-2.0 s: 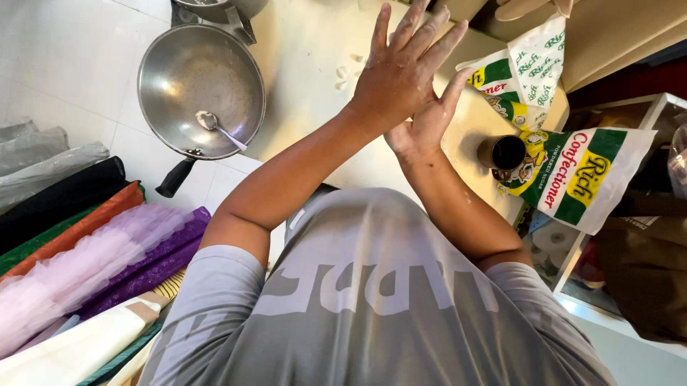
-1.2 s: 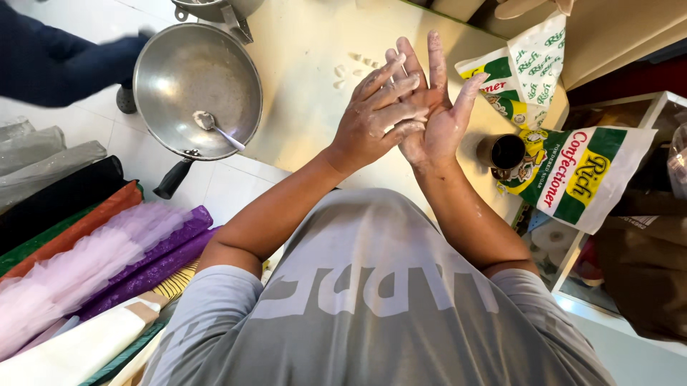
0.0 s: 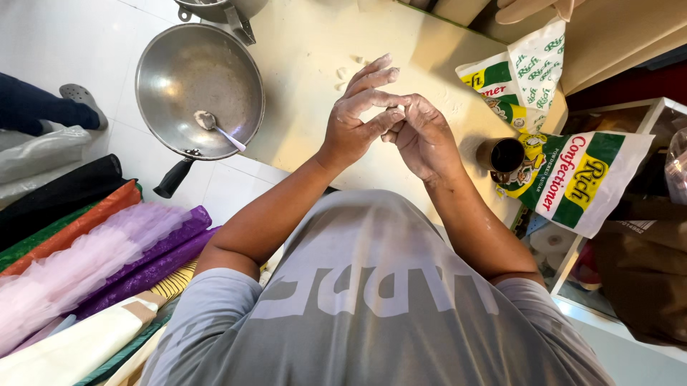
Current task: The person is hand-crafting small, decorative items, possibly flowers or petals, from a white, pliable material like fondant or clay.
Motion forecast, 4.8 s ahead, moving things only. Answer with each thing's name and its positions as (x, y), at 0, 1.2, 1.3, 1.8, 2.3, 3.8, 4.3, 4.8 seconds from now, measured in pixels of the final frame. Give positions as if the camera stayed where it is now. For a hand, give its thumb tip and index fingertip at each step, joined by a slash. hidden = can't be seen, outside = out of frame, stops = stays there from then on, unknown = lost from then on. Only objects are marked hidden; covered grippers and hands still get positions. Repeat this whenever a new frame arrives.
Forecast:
small white fondant piece: (400, 107) (400, 103) (399, 101) (398, 103) (398, 105) (384, 117) (384, 120) (385, 127)
left hand: (399, 110)/(407, 98) (401, 110)/(408, 90) (400, 105)/(406, 92) (398, 107)/(405, 94) (395, 106)/(405, 94) (364, 113)/(370, 101) (382, 122)/(380, 117) (370, 128)/(371, 120)
right hand: (412, 106)/(400, 109) (411, 109)/(409, 110) (413, 101)/(399, 105) (410, 104)/(403, 111) (408, 106)/(402, 110) (384, 122)/(385, 111) (390, 119)/(385, 123) (390, 133)/(390, 128)

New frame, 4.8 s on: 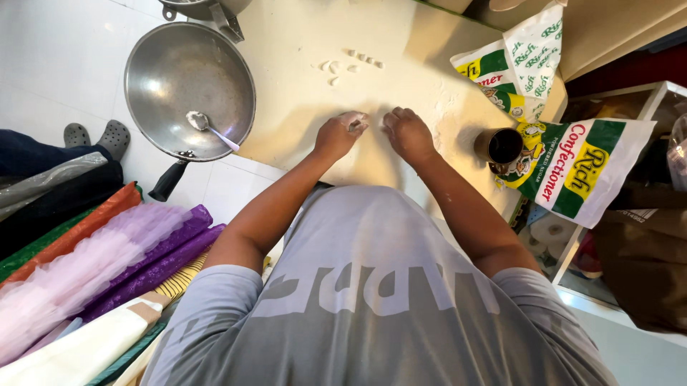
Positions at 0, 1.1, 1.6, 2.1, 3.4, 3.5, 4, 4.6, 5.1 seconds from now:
left hand: (365, 125)/(366, 116) (369, 143)/(367, 139) (376, 140)/(369, 137) (373, 139)/(370, 133) (374, 128)/(371, 123) (377, 121)/(374, 118) (363, 139)/(364, 136) (377, 129)/(374, 121) (368, 134)/(373, 125)

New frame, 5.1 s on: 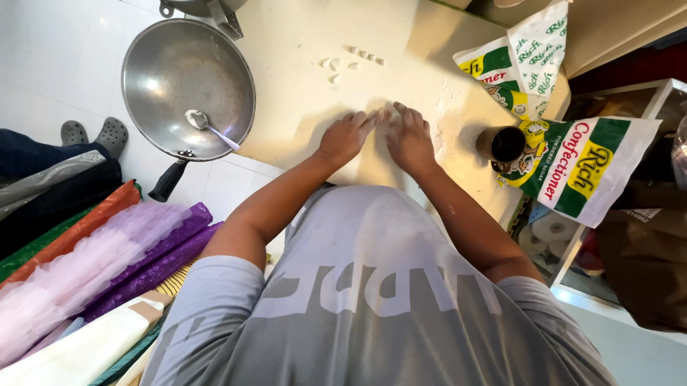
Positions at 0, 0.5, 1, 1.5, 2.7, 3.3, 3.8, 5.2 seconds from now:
small white fondant piece: (382, 115) (376, 109) (375, 118) (371, 120) (364, 112) (373, 118) (372, 111) (377, 110)
left hand: (369, 131)/(374, 122) (366, 105)/(369, 100) (374, 123)/(372, 115) (359, 134)/(363, 128) (351, 122)/(353, 111) (369, 122)/(370, 112) stops
right hand: (389, 135)/(388, 119) (380, 112)/(386, 109) (383, 128)/(377, 121) (376, 123)/(379, 118) (369, 118)/(373, 113) (372, 117)/(375, 117) (374, 117)/(376, 114) (377, 113)/(380, 107)

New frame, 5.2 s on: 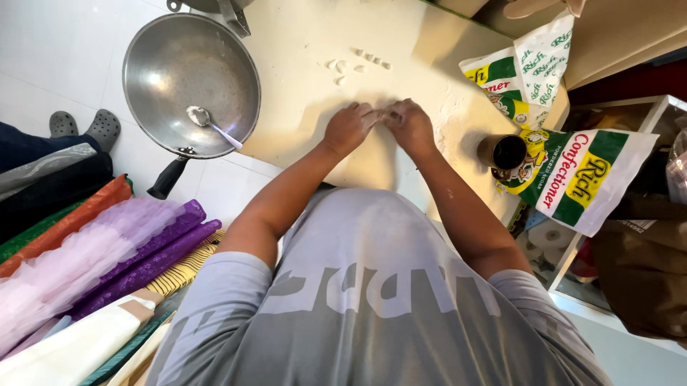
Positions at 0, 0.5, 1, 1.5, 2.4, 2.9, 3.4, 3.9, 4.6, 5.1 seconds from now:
small white fondant piece: (382, 114) (375, 111) (390, 126) (388, 141) (384, 131) (356, 107) (366, 115) (372, 121) (377, 126) (382, 125)
left hand: (375, 123)/(373, 120) (368, 122)/(370, 101) (387, 128)/(389, 120) (382, 145)/(387, 136) (384, 136)/(388, 131) (349, 103)/(355, 104) (361, 110)/(359, 112) (366, 114)/(371, 120) (370, 114)/(379, 123) (382, 124)/(385, 123)
right hand: (382, 117)/(385, 111) (372, 112)/(376, 108) (394, 124)/(387, 133) (391, 132)/(382, 140) (390, 132)/(391, 123) (379, 124)/(381, 118) (367, 123)/(369, 107) (375, 128)/(374, 110) (377, 133)/(377, 117) (384, 128)/(382, 115)

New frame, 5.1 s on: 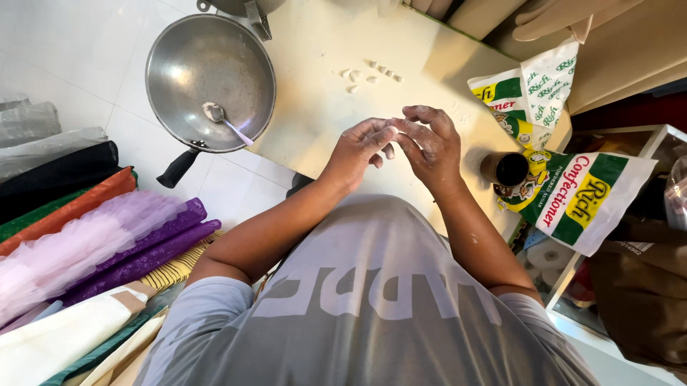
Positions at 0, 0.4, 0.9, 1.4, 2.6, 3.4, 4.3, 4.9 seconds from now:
small white fondant piece: (393, 130) (428, 135) hidden hidden hidden (414, 128) (419, 127) (422, 126)
left hand: (393, 129)/(396, 129) (431, 140)/(440, 118) (434, 98)/(447, 51) (445, 115)/(443, 46) (452, 106)/(462, 54) (436, 99)/(451, 43) (441, 95)/(470, 68) (432, 101)/(449, 62)
right hand: (395, 133)/(394, 120) (459, 86)/(417, 63) (479, 81)/(428, 56) (474, 87)/(420, 51) (495, 79)/(440, 23) (483, 90)/(418, 47) (490, 85)/(440, 38) (493, 78)/(442, 37)

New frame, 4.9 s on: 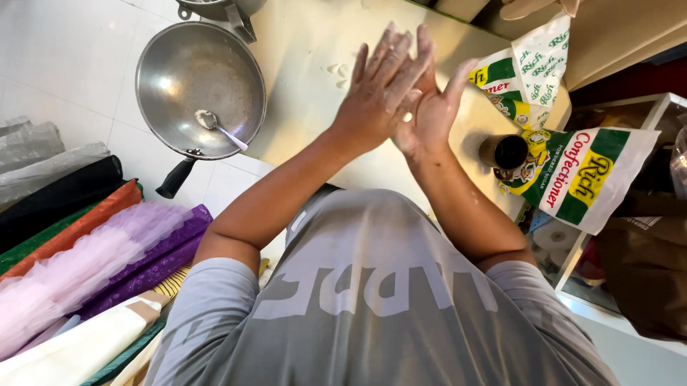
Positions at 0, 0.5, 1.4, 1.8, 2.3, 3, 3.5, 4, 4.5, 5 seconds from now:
small white fondant piece: (407, 117) (386, 118) (395, 115) (396, 123) (395, 128) (391, 130) (390, 131) (377, 121) (376, 129) (394, 129)
left hand: (416, 90)/(428, 49) (400, 77)/(413, 48) (392, 120)/(400, 102) (388, 123)/(395, 112) (393, 139)/(398, 113) (390, 134)/(393, 122) (389, 135)/(392, 122) (379, 127)/(382, 112) (376, 137)/(382, 118) (394, 133)/(398, 123)
right hand: (474, 62)/(419, 24) (431, 80)/(394, 79) (407, 112)/(398, 119) (402, 121)/(401, 127) (406, 127)/(405, 135) (399, 131)/(392, 131) (398, 130)/(392, 129) (388, 126)/(384, 125) (387, 130)/(381, 132) (404, 128)/(399, 134)

